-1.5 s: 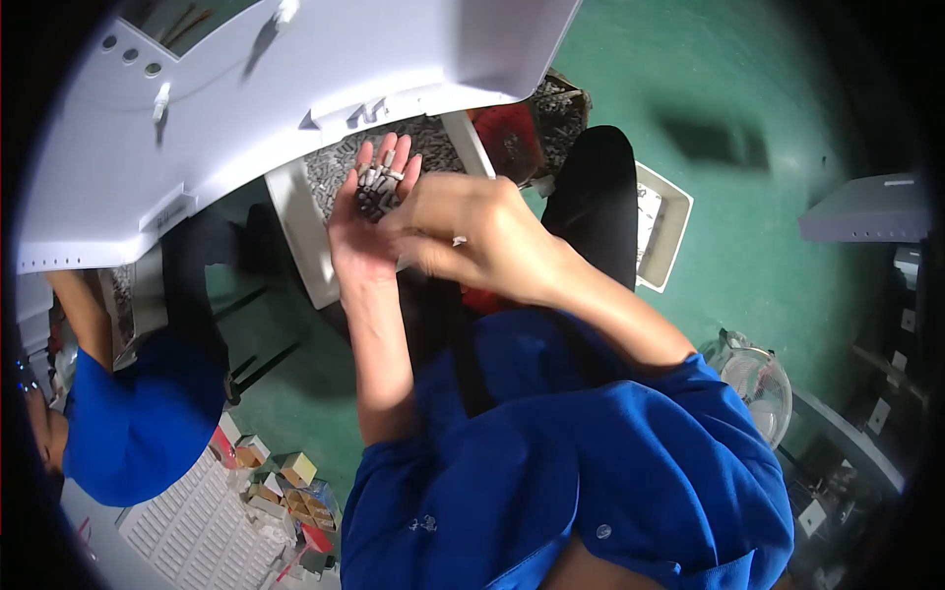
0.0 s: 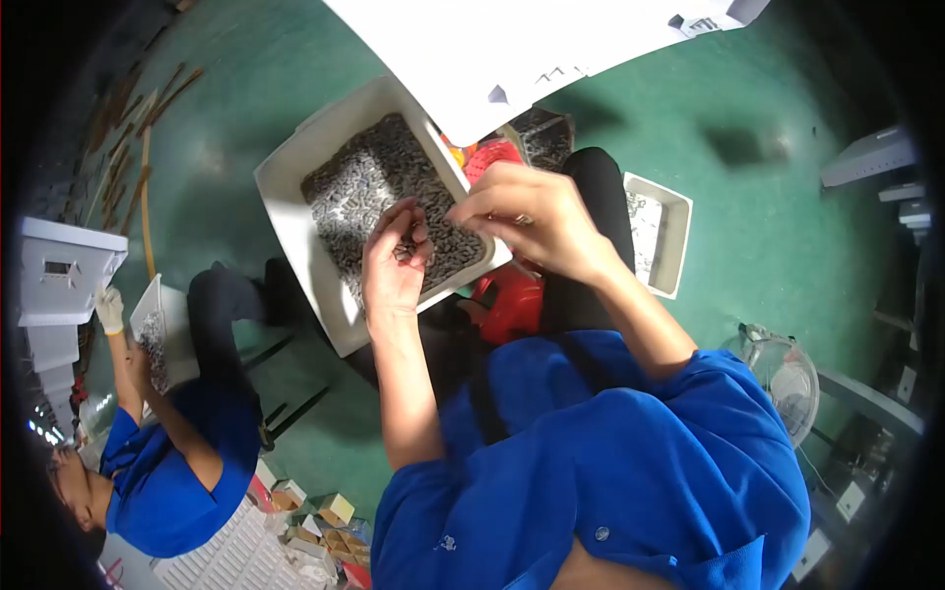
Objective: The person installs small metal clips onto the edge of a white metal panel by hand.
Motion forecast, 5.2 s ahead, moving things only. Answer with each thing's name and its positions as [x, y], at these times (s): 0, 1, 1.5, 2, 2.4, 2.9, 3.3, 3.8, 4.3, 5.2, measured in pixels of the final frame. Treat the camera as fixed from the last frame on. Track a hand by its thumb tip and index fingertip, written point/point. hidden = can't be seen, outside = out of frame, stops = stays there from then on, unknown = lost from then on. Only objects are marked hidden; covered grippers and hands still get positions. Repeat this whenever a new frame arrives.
white metal panel: [517, 44] [250, 137] [320, 94] [373, 80] [378, 77] [414, 70] [528, 50] [632, 69] [671, 71] [852, 165]
handful of small gray clips: [409, 243] [347, 242] [390, 219] [415, 211] [417, 200] [407, 201] [452, 176] [528, 193] [550, 190] [391, 257]
left hand: [401, 215]/[411, 201] [324, 207]/[356, 218] [368, 176]/[402, 190] [396, 167]/[429, 185] [401, 156]/[438, 168] [389, 145]/[401, 130] [439, 132]/[475, 148] [518, 145]/[548, 176] [549, 143]/[575, 179] [332, 249]/[380, 199]
right hand: [481, 227]/[467, 213] [408, 158]/[412, 144] [459, 128]/[465, 122] [487, 134]/[499, 124] [458, 188]/[461, 165] [419, 201]/[422, 182] [558, 152]/[563, 139] [608, 150]/[624, 147] [615, 139]/[639, 141] [416, 287]/[403, 268]

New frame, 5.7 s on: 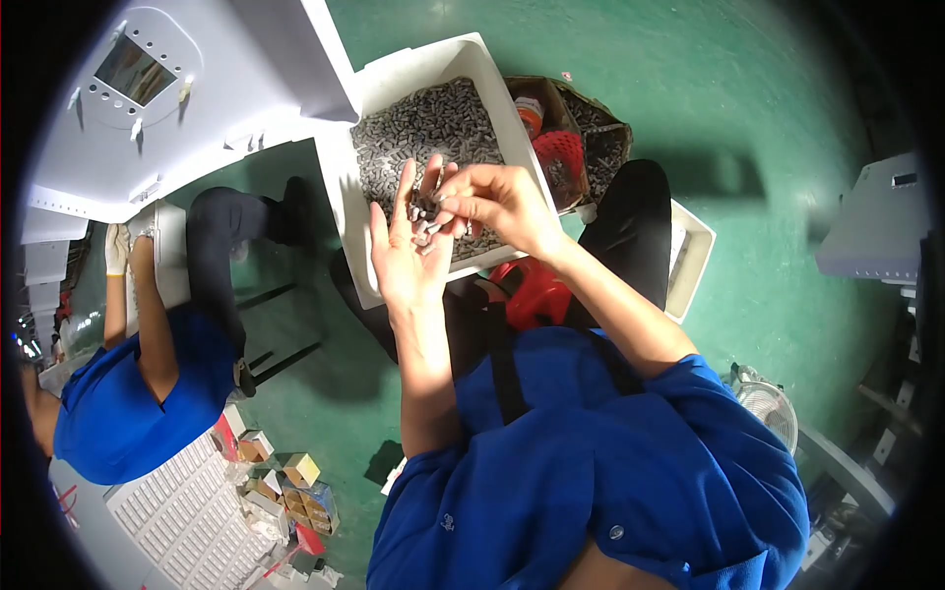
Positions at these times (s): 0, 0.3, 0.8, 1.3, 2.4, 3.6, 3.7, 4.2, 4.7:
white metal panel: [192, 96] [192, 96] [192, 96] [192, 96] [192, 96] [627, 27] [631, 30] [616, 23] [630, 18]
handful of small gray clips: [425, 221] [427, 213] [431, 219] [441, 210] hidden hidden hidden hidden hidden
left hand: [373, 202]/[417, 161] [379, 191]/[423, 157] [423, 203]/[426, 174] [417, 188]/[445, 161] [444, 189]/[438, 182] [519, 106]/[514, 91] [524, 113]/[519, 98] [521, 153]/[515, 124] [538, 163]/[502, 123]
right hand: [453, 199]/[448, 201] [529, 192]/[520, 189] [571, 166]/[574, 162] [487, 205]/[478, 180] [460, 179]/[459, 173] [624, 121]/[630, 115] [627, 132]/[632, 124] [617, 150]/[628, 146] [625, 143]/[635, 141]

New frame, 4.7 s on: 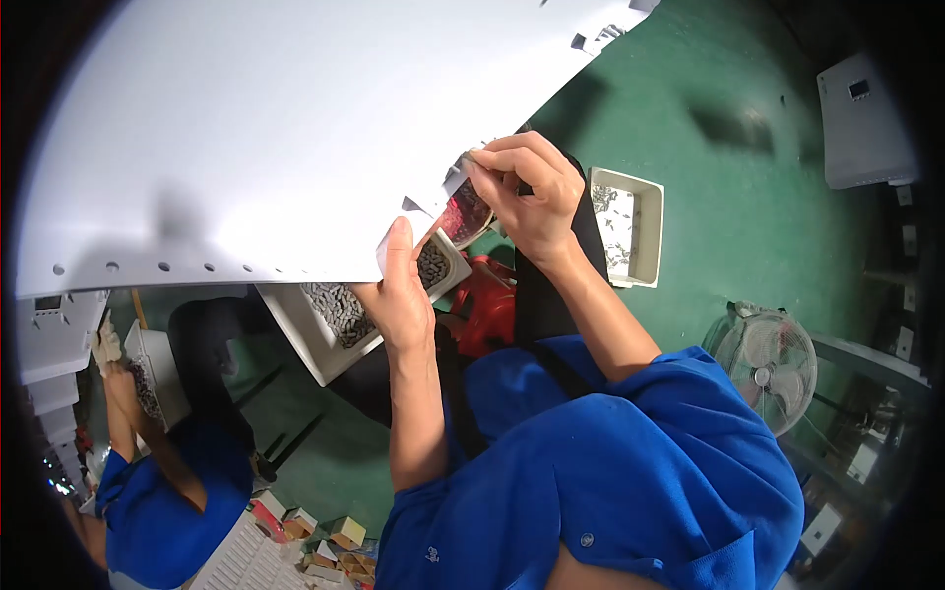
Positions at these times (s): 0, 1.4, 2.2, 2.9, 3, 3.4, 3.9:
white metal panel: [281, 133] [742, 161] stops
left hand: [400, 223]/[360, 196] [381, 245]/[372, 235] [308, 281]/[337, 244] [339, 271]/[338, 251] [338, 268]/[336, 254] [318, 264]/[324, 254] [321, 279]/[323, 269]
right hand: [476, 164]/[483, 159] [565, 146]/[572, 133] [372, 268]/[360, 255] [347, 255]/[343, 247] [346, 252]/[345, 246] [349, 246]/[349, 242] [344, 278]/[335, 277]

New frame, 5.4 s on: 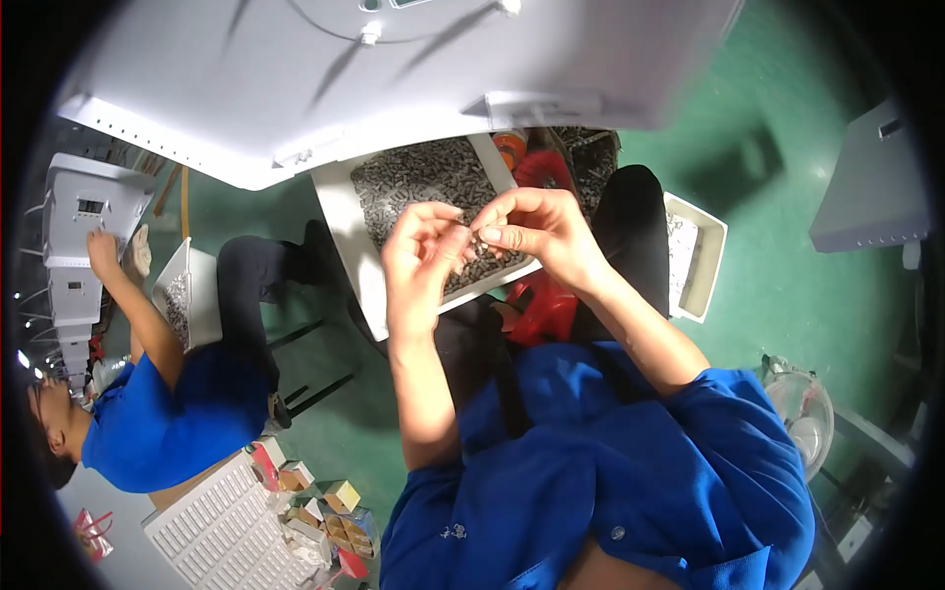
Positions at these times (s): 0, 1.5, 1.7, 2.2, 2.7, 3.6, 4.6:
white metal panel: [399, 71] hidden [317, 133] [335, 131] [364, 124] [830, 168] [830, 168]
right hand: [491, 232]/[483, 224] [490, 188]/[487, 176] [491, 187]/[490, 175] [512, 192]/[515, 170] [523, 184]/[528, 173] [528, 230]/[521, 222] [458, 203]/[459, 205]

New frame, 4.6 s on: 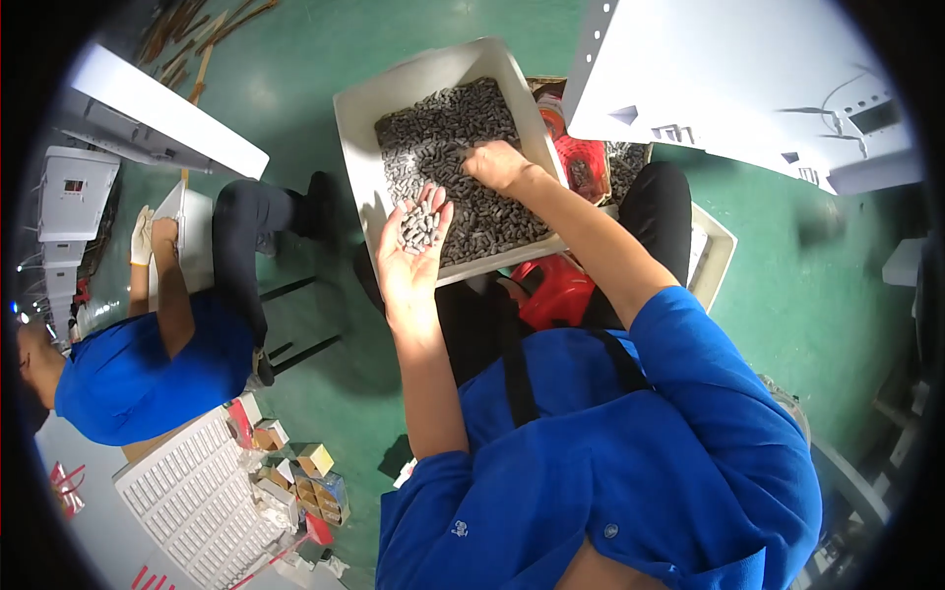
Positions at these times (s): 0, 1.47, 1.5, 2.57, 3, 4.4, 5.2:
white metal panel: [155, 118] [155, 118] [155, 118] [155, 118] [155, 118] [377, 38] [432, 49]
handful of small gray clips: [418, 226] [444, 208] [445, 207] hidden hidden hidden hidden
left hand: [397, 209]/[411, 200] [401, 191]/[440, 165] [405, 190]/[442, 164] [471, 201]/[479, 191] [288, 189]/[293, 171] [458, 185]/[420, 150] [491, 190]/[461, 169]
right hand: [483, 169]/[483, 172] [481, 179]/[479, 171] [482, 177]/[481, 169] [489, 203]/[473, 182] [468, 202]/[464, 192] [533, 149]/[534, 137] [545, 144]/[550, 136]

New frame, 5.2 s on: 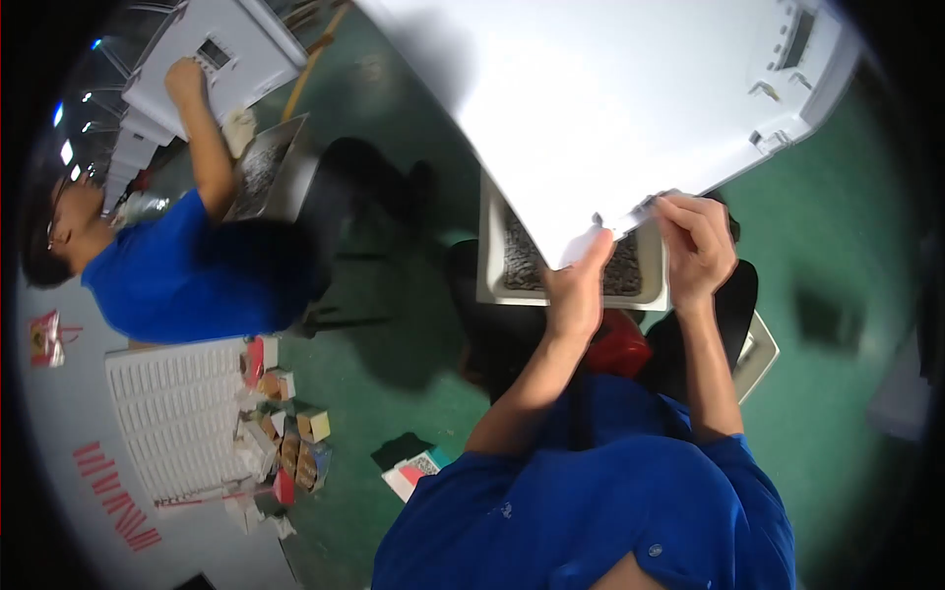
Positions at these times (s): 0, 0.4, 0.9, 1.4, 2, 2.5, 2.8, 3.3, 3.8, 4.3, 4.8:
white metal panel: [605, 103] [538, 91] [579, 96] [591, 98] [611, 93] [751, 159] stops
handful of small gray clips: hidden hidden hidden hidden hidden hidden hidden [571, 246] [576, 239] [570, 242] [580, 227]
left hand: [600, 233]/[579, 207] [590, 223]/[567, 190] [612, 235]/[581, 195] [629, 242]/[599, 199] [640, 236]/[611, 189] [601, 243]/[590, 223] [616, 292]/[597, 272] [572, 213]/[590, 227] [581, 204]/[596, 222] [573, 201]/[588, 213] [582, 238]/[599, 212]
right hand: [657, 209]/[665, 204] [644, 201]/[649, 198] [671, 233]/[682, 229] [673, 229]/[686, 228] [690, 232]/[703, 229] [726, 239]/[742, 226] [740, 264]/[753, 247] [599, 230]/[599, 214] [596, 207]/[592, 201] stops

